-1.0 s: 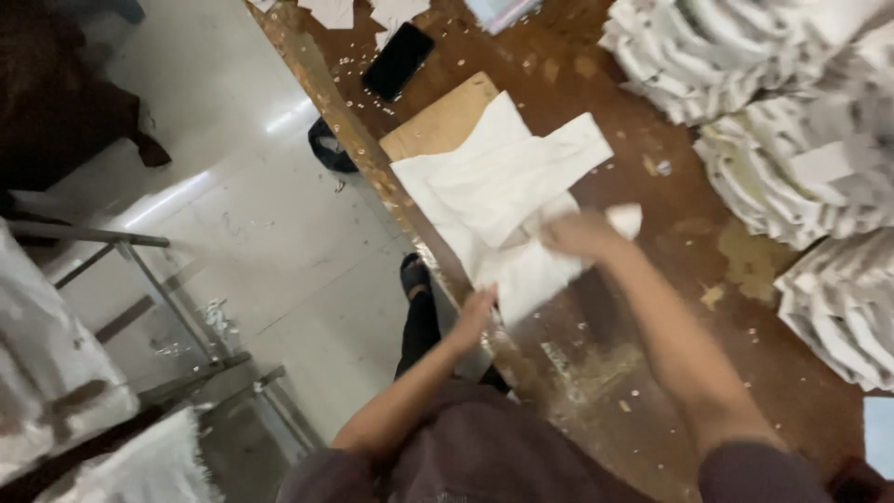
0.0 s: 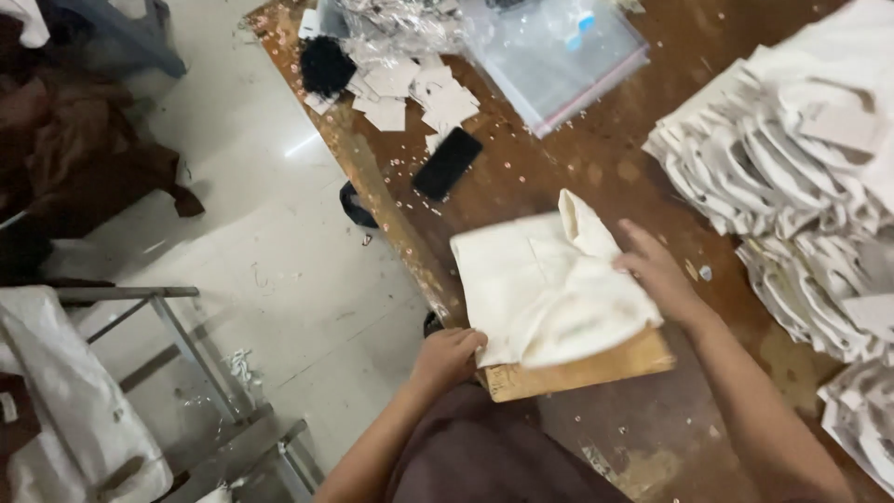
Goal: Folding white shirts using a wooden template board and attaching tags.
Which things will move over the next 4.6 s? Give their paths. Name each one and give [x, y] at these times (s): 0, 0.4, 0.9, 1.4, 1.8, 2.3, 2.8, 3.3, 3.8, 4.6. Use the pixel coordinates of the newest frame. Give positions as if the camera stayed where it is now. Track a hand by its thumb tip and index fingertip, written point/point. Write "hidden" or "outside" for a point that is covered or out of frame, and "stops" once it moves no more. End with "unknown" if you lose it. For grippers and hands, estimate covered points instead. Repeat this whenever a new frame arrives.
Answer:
white collared shirt: [548, 291] [534, 295] [535, 282] [535, 271] [518, 223] [518, 218] [523, 232] stops
wooden template board: [566, 328] [538, 313] [593, 396] [665, 397] stops
paper hang tag with string: hidden hidden hidden hidden hidden hidden [505, 249] [521, 326] [508, 324] [551, 319]
left hand: [473, 347]/[484, 345] [492, 354]/[476, 338] [492, 343]/[481, 334] [483, 311]/[473, 306] [422, 142]/[417, 141] [414, 69]/[410, 76] [512, 250]/[515, 244] [535, 320]/[535, 312] [522, 305]/[524, 299] [520, 298]/[522, 297]
right hand: [616, 269]/[620, 233] [608, 352]/[603, 352] [632, 441]/[631, 442] [517, 312]/[542, 277] [479, 225]/[507, 203] [480, 216]/[506, 193] [502, 263]/[516, 233] [591, 332]/[582, 336] [527, 311]/[529, 311] [525, 314]/[528, 310]

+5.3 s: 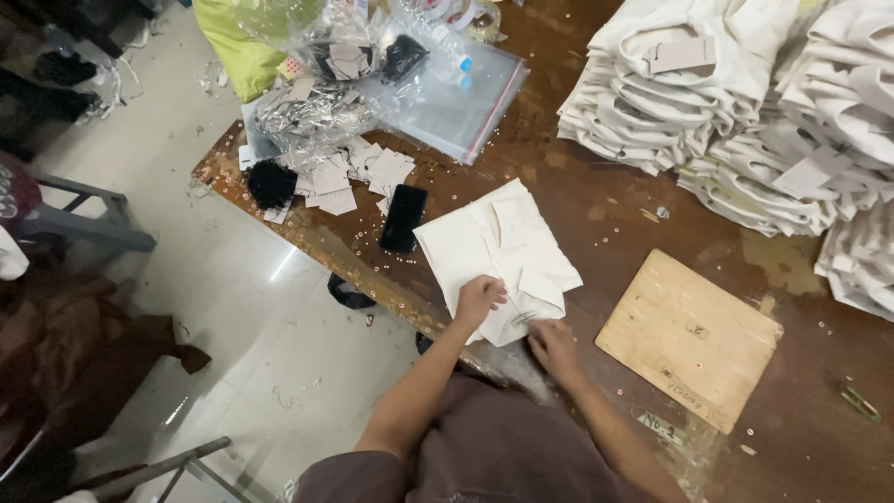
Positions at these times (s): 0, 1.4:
left hand: [501, 283]/[502, 286] [523, 315]/[529, 295]
right hand: [531, 338]/[530, 326] [531, 318]/[531, 310]

